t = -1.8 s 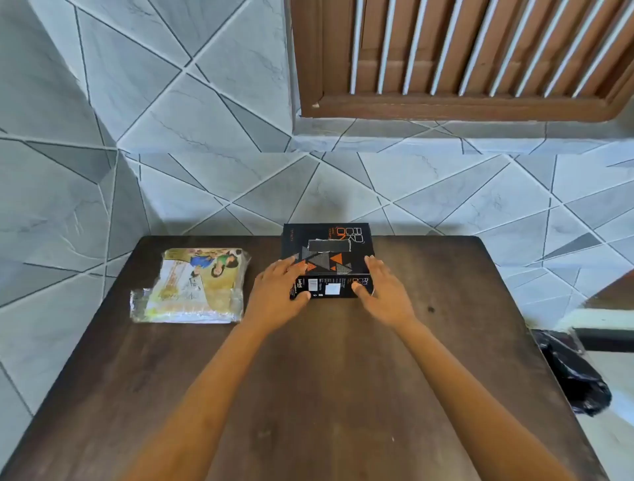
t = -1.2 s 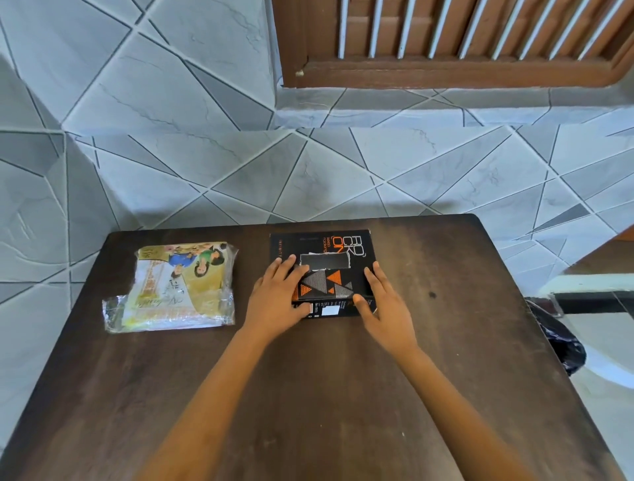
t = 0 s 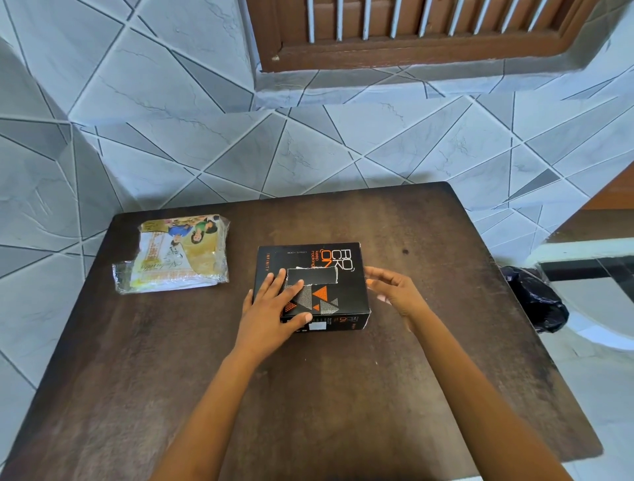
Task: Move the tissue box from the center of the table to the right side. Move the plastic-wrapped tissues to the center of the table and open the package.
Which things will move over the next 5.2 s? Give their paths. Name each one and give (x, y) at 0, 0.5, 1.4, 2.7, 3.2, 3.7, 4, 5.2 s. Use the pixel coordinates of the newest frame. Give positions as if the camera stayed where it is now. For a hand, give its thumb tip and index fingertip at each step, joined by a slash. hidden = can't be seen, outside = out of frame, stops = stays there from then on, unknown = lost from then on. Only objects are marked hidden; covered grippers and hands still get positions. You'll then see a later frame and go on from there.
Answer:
black and orange cardboard tissue box: (312, 285) (312, 284) (312, 284) (315, 269) stops
clear and yellow plastic tissue wrapper: (178, 254) (178, 254) (178, 254) (178, 254) (178, 254) (177, 256) (171, 300) (301, 415)
stack of white tissues with orange border: (172, 261) (172, 261) (172, 261) (172, 261) (172, 261) (172, 262) (166, 308) (306, 429)
left hand: (312, 313)/(301, 278) (311, 311)/(301, 276) (310, 312)/(300, 278) (219, 306)/(214, 294) (149, 287)/(145, 274) (151, 270)/(149, 255) (143, 322)/(136, 306) (275, 439)/(276, 431)
right hand: (366, 282)/(361, 270) (366, 280)/(358, 266) (410, 297)/(409, 280) (274, 278)/(266, 261) (206, 277)/(206, 249) (203, 268)/(218, 245) (203, 314)/(215, 283) (356, 389)/(366, 342)

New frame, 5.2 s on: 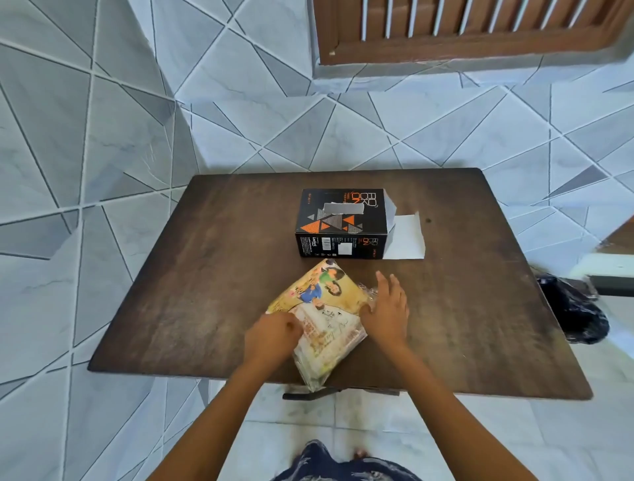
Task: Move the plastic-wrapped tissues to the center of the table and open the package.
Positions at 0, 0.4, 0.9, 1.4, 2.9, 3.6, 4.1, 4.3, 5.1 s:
clear and yellow plastic tissue wrapper: (319, 315) (324, 314) (317, 314) (318, 314) (328, 311) stops
left hand: (297, 324)/(299, 325) (289, 319)/(291, 296) (308, 326)/(309, 294) (313, 333)/(315, 301) (321, 345)/(314, 296) (315, 340)/(315, 301) (338, 330)/(339, 310) (355, 321)/(357, 314) (372, 314)/(369, 317)
right hand: (366, 304)/(379, 271) (329, 333)/(350, 305) (339, 320)/(345, 293) (349, 332)/(345, 321) (375, 311)/(375, 284) (409, 323)/(414, 316) (396, 337)/(403, 326) (385, 335)/(394, 321) (395, 333)/(396, 333)

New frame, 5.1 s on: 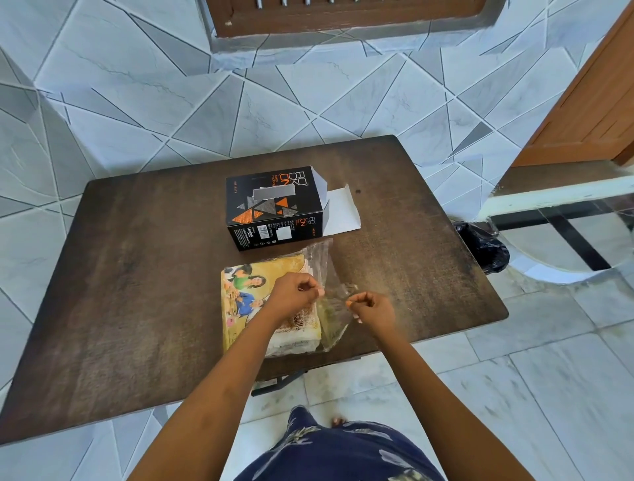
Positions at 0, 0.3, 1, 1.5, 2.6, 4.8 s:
clear and yellow plastic tissue wrapper: (280, 300) (282, 303) (291, 305) (289, 304) (282, 304) (130, 313)
stack of white tissues with orange border: (282, 312) (282, 312) (291, 309) (289, 309) (282, 308) (263, 271)
left hand: (323, 292)/(320, 295) (306, 285)/(306, 289) (282, 282)/(289, 269) (257, 306)/(248, 282) (250, 313)/(239, 286) (120, 362)/(109, 373)
right hand: (347, 304)/(348, 304) (348, 298)/(363, 276) (350, 282)/(353, 265) (342, 267)/(337, 280) (296, 290)/(298, 290) (276, 265)/(270, 258)

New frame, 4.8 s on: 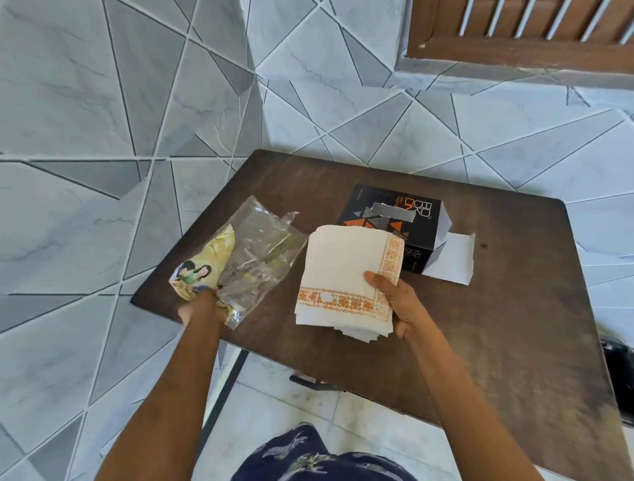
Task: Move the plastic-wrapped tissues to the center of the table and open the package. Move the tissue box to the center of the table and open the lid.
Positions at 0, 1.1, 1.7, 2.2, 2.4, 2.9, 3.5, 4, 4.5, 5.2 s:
black and orange cardboard tissue box: (394, 218) (394, 218) (394, 218) (394, 218) (394, 218) (394, 218) (412, 224) (431, 244) (408, 238) (397, 238)
clear and yellow plastic tissue wrapper: (238, 260) (194, 225) (212, 239) (219, 240) stops
stack of white tissues with orange border: (349, 280) (235, 225) (253, 242) (263, 252) (266, 253) stops
left hand: (216, 292)/(207, 296) (200, 254)/(188, 241) (216, 270)/(224, 265) (211, 248)/(216, 247) (221, 242)/(224, 241) (295, 222)/(300, 218) (366, 215)/(379, 204) (417, 262)/(404, 229) (372, 224)/(375, 206) (372, 187)/(366, 186)
right hand: (363, 280)/(361, 270) (254, 233)/(259, 234) (260, 243)/(273, 249) (284, 255)/(293, 258) (287, 255)/(298, 261) (374, 256)/(371, 262) (430, 257)/(433, 260) (454, 276)/(481, 255) (446, 254)/(452, 251) (455, 221)/(460, 224)

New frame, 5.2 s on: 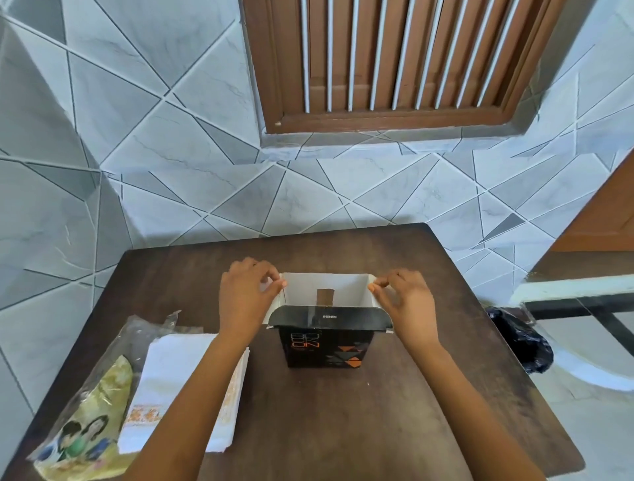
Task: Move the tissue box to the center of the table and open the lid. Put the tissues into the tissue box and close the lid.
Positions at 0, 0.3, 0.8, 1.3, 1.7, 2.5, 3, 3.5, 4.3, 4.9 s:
black and orange cardboard tissue box: (327, 319) (324, 318) (325, 306) (324, 313) stops
stack of white tissues with orange border: (178, 387) (178, 387) (178, 387) (178, 387) (178, 387) (188, 389) (170, 367) (177, 322) (217, 285) (306, 244)
left hand: (285, 276)/(278, 276) (288, 299)/(284, 275) (296, 314)/(280, 275) (289, 321)/(273, 289) (178, 346)/(175, 337) (156, 385)/(155, 390) (144, 361)/(131, 334) (170, 338)/(161, 287) (176, 270)/(177, 256) (276, 276)/(271, 232)
right hand: (372, 286)/(377, 287) (362, 306)/(365, 277) (348, 318)/(362, 273) (345, 300)/(359, 265) (219, 385)/(212, 355) (202, 371)/(209, 372) (161, 349)/(182, 322) (177, 337)/(170, 296) (237, 279)/(242, 258) (322, 254)/(324, 224)

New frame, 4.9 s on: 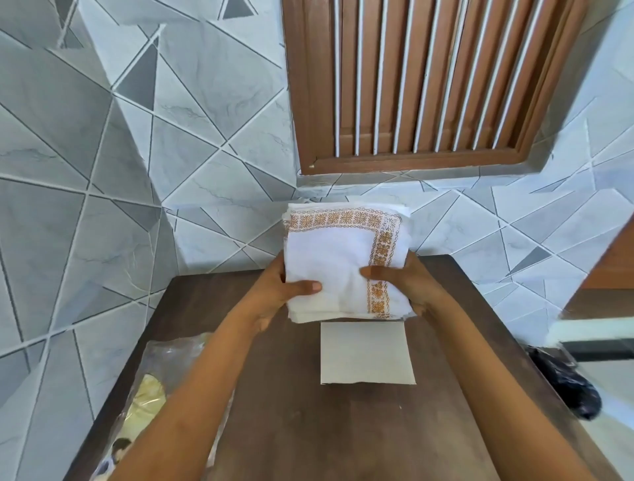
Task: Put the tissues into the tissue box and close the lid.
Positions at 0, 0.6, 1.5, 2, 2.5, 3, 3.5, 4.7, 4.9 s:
stack of white tissues with orange border: (347, 263) (365, 273) (353, 281) (359, 280) (364, 280) (360, 292) (361, 297) (353, 288) (353, 290)
left hand: (323, 289)/(316, 254) (348, 293)/(338, 263) (310, 303)/(319, 304) unknown
right hand: (360, 272)/(362, 247) (376, 281)/(381, 251) (396, 312)/(412, 310) unknown

